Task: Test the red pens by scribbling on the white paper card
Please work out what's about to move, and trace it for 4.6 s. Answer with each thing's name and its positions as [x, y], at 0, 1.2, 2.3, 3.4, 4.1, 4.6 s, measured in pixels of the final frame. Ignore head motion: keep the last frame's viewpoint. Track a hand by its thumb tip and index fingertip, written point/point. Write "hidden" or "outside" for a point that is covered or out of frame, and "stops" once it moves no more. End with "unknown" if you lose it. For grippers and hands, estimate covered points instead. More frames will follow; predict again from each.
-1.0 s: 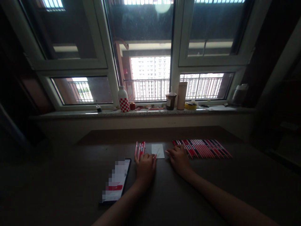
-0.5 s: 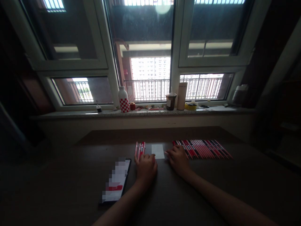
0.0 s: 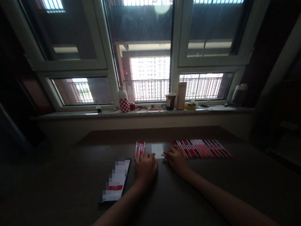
red pen (barrel): [165, 154] [163, 158] stops
left hand: [156, 160]/[156, 155] [160, 164]/[161, 160] [161, 161]/[160, 162] [159, 161]/[158, 163] [160, 162]/[158, 162] [161, 162]/[161, 162]

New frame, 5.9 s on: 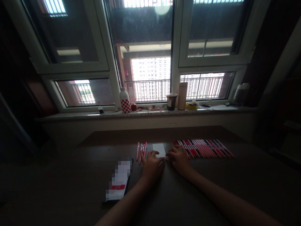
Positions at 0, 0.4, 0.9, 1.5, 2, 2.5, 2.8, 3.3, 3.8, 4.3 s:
left hand: [164, 162]/[166, 160] [164, 162]/[165, 160] [164, 163]/[166, 160] [164, 162]/[163, 157] [164, 162]/[162, 159] [163, 162]/[162, 159] [163, 162]/[162, 159] [162, 162]/[163, 159] [161, 161]/[162, 158] [158, 161]/[159, 160]

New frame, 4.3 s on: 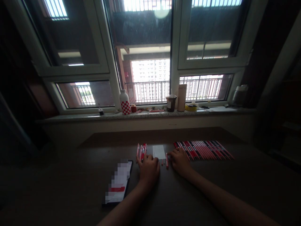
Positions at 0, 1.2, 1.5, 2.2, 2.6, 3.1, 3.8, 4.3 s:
left hand: [158, 163]/[159, 162] [159, 159]/[162, 158] [159, 160]/[162, 158] [152, 161]/[158, 155] [151, 161]/[157, 156] [151, 160]/[156, 156] [151, 158]/[153, 155] [154, 159]/[154, 157]
right hand: [173, 159]/[167, 155] [167, 158]/[164, 155] [166, 159]/[164, 158] [168, 156]/[166, 156] [169, 156]/[167, 155] stops

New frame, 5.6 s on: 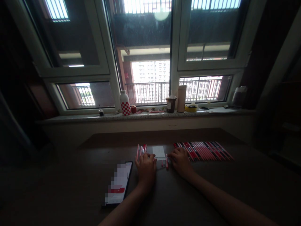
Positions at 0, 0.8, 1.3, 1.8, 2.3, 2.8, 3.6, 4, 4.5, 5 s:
left hand: [155, 159]/[155, 156] [154, 159]/[155, 158] [157, 163]/[156, 162] [158, 163]/[156, 162] [157, 163]/[156, 162] [157, 162]/[156, 161] [158, 162]/[159, 161] [158, 161]/[158, 160] [159, 164]/[159, 163] [159, 164]/[158, 164]

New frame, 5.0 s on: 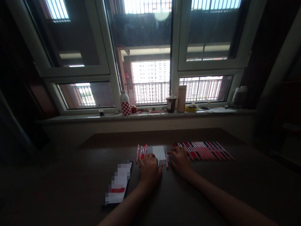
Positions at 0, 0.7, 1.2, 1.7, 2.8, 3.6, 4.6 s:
left hand: [160, 164]/[158, 164] [160, 164]/[157, 159] [160, 164]/[155, 155] [160, 164]/[155, 156] [160, 164]/[156, 157] [162, 164]/[162, 159] [162, 166]/[165, 167]
right hand: [171, 156]/[168, 154] [172, 159]/[167, 154] [172, 159]/[167, 155] [167, 161]/[164, 159] [166, 164]/[163, 162] [169, 157]/[167, 154] [170, 157]/[167, 156]

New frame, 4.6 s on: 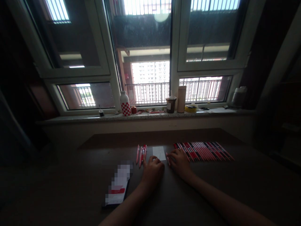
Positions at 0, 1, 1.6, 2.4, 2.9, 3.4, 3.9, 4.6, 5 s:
red pen (barrel): [168, 160] [168, 160] [165, 159] [164, 160] [163, 162] [163, 162] [162, 162] [160, 161] [159, 161]
left hand: [162, 166]/[165, 168] [159, 162]/[162, 161] [160, 162]/[163, 162] [161, 163]/[162, 163] [161, 163]/[161, 162] [162, 164]/[161, 164] [161, 163]/[161, 162] [159, 161]/[159, 161] [158, 161]/[158, 161]
right hand: [170, 157]/[167, 156] [169, 157]/[166, 157] [167, 160]/[164, 160] [166, 161]/[162, 160] [165, 161]/[164, 162] [165, 161]/[164, 162] [165, 160]/[164, 161] [172, 162]/[167, 163] [172, 159]/[166, 159]

